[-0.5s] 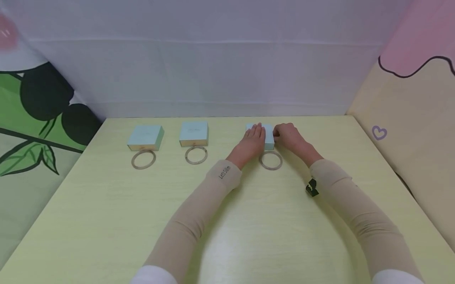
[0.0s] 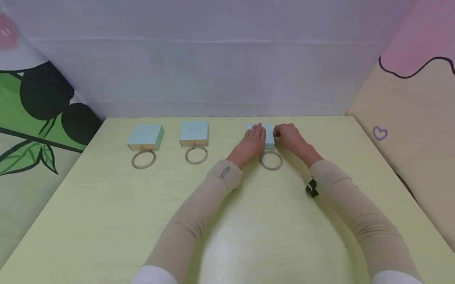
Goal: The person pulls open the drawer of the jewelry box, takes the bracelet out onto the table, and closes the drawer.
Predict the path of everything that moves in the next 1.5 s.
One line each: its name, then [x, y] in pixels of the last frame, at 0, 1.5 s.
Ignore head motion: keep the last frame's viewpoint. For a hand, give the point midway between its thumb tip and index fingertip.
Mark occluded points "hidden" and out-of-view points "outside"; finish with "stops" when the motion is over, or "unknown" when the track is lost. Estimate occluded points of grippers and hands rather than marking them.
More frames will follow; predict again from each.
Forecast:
left hand: [256, 133] [265, 141]
right hand: [267, 138] [277, 136]

